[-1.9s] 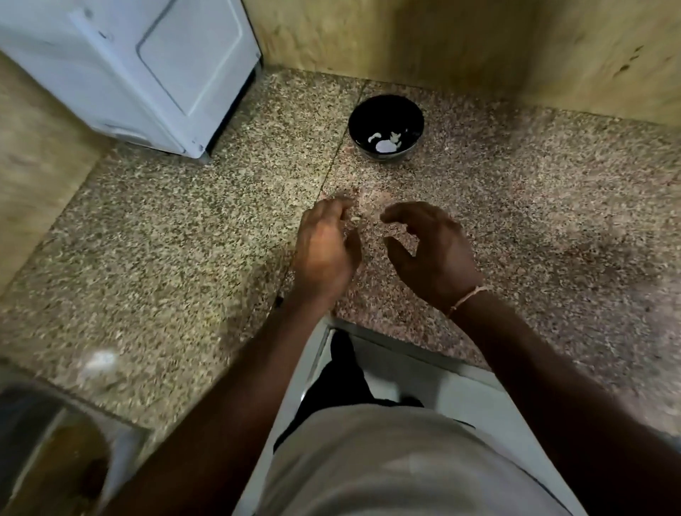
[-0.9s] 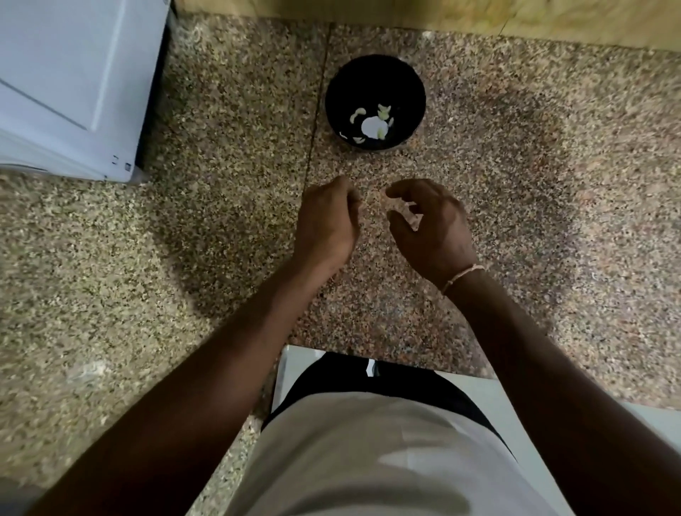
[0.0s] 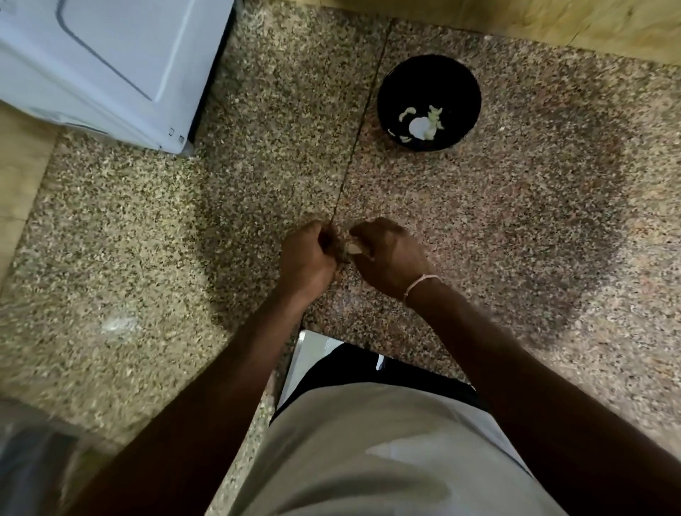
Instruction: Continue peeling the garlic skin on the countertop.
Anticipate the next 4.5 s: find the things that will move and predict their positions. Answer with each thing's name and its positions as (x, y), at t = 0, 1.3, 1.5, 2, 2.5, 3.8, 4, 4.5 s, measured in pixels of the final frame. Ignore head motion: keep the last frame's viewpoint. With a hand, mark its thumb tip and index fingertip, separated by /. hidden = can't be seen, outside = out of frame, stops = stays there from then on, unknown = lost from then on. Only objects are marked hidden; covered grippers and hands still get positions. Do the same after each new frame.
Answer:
larger garlic clove: (353, 248) (548, 83) (585, 85) outside outside outside outside outside
left hand: (331, 249)/(335, 238) (570, 76)/(549, 28) (595, 93)/(579, 24) outside outside outside outside outside
right hand: (355, 249)/(354, 233) (564, 109)/(576, 90) (613, 105)/(609, 106) outside unknown

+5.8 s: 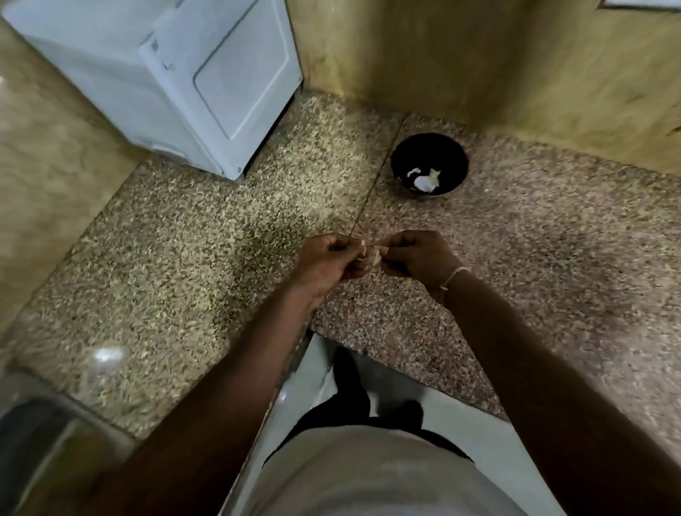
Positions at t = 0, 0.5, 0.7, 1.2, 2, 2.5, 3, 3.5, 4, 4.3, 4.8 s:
larger garlic clove: (376, 254) (362, 256) stops
small thin garlic clove: hidden hidden hidden (391, 273) (398, 279) (397, 278) (398, 277) (398, 277) (399, 278) (400, 279) (408, 285)
left hand: (357, 251)/(361, 252) (345, 263)/(342, 260) (360, 270)/(356, 266) (387, 279)/(385, 279) (391, 281)/(387, 289) (390, 282)/(386, 288) (392, 280)/(385, 285) (393, 279)/(387, 285) (395, 279)/(390, 286) (399, 281)/(398, 287) (404, 280)/(404, 286)
right hand: (384, 255)/(381, 254) (362, 246)/(365, 248) (376, 250)/(374, 250) (401, 270)/(399, 269) (411, 278)/(406, 275) (413, 278)/(404, 273) (413, 277)/(405, 273) (413, 279)/(407, 276) (413, 278)/(409, 277) (416, 282)/(410, 280) (420, 285)/(413, 281)

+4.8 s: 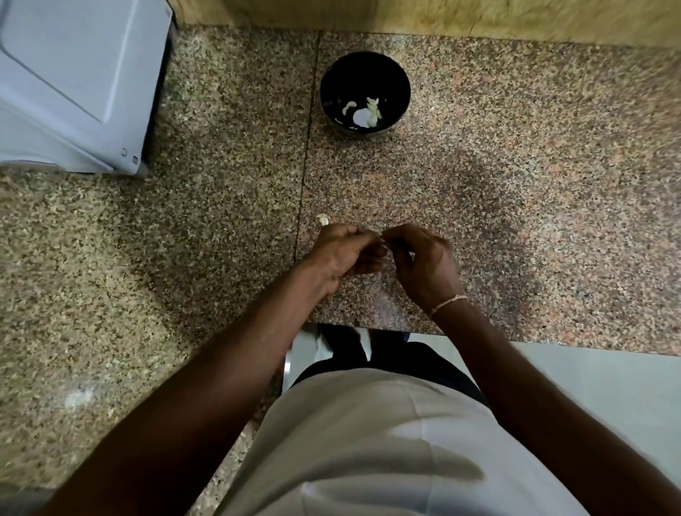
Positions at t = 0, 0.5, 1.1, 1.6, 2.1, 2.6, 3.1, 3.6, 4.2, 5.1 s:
small thin garlic clove: (383, 240) (396, 227) (409, 226) (398, 232) (391, 231) stops
left hand: (376, 237)/(378, 243) (388, 228)/(390, 233) (388, 231)/(391, 237) (390, 233)/(390, 231) (388, 236)/(384, 238) (384, 238)/(381, 240) (380, 237)/(379, 241) (376, 236)/(376, 240) (384, 241)/(382, 239) (378, 236)/(379, 238)
right hand: (396, 238)/(388, 236) (403, 232)/(395, 217) (416, 228)/(413, 222) (408, 234)/(407, 228) (397, 235)/(396, 226) stops

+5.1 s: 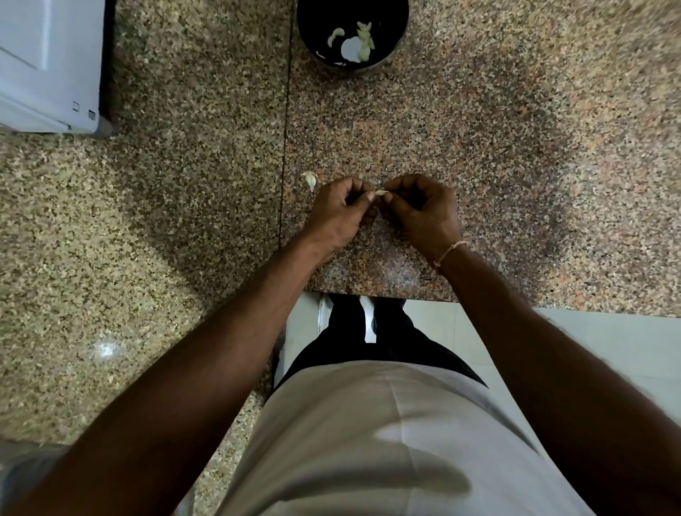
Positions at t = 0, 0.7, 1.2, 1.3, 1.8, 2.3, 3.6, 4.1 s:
left hand: (370, 197)/(372, 198) (371, 192)/(376, 198) (375, 195)/(381, 199) (375, 197)/(379, 199) (376, 200)/(381, 199) (371, 196)/(374, 198) (357, 198)/(361, 203) (386, 207)/(383, 193)
right hand: (389, 198)/(388, 190) (385, 198)/(384, 195) (385, 200)/(380, 191) (387, 201)/(381, 190) (393, 197)/(386, 189) (404, 192)/(391, 188) (405, 200)/(394, 193) (402, 203)/(392, 197)

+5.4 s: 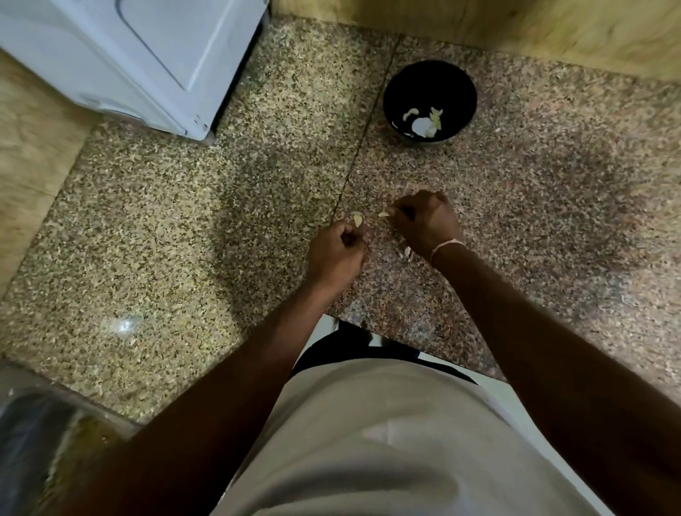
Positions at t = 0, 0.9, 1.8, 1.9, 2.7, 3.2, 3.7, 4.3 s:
papery garlic skin scraps: (406, 252) (406, 252) (406, 252) (406, 252) (406, 252) (422, 260) (417, 247) hidden
left hand: (365, 238)/(364, 242) (380, 247)/(387, 241) (399, 257)/(401, 239) (400, 263)/(403, 248) (380, 261)/(379, 230) (393, 258)/(396, 242) (387, 252)/(389, 241) (383, 261)/(387, 250)
right hand: (400, 211)/(398, 211) (427, 246)/(416, 249) (420, 252)/(405, 237) (428, 260)/(410, 247) (443, 255)/(431, 243) (425, 265)/(427, 258) (423, 253)/(414, 239) (412, 267)/(415, 268)

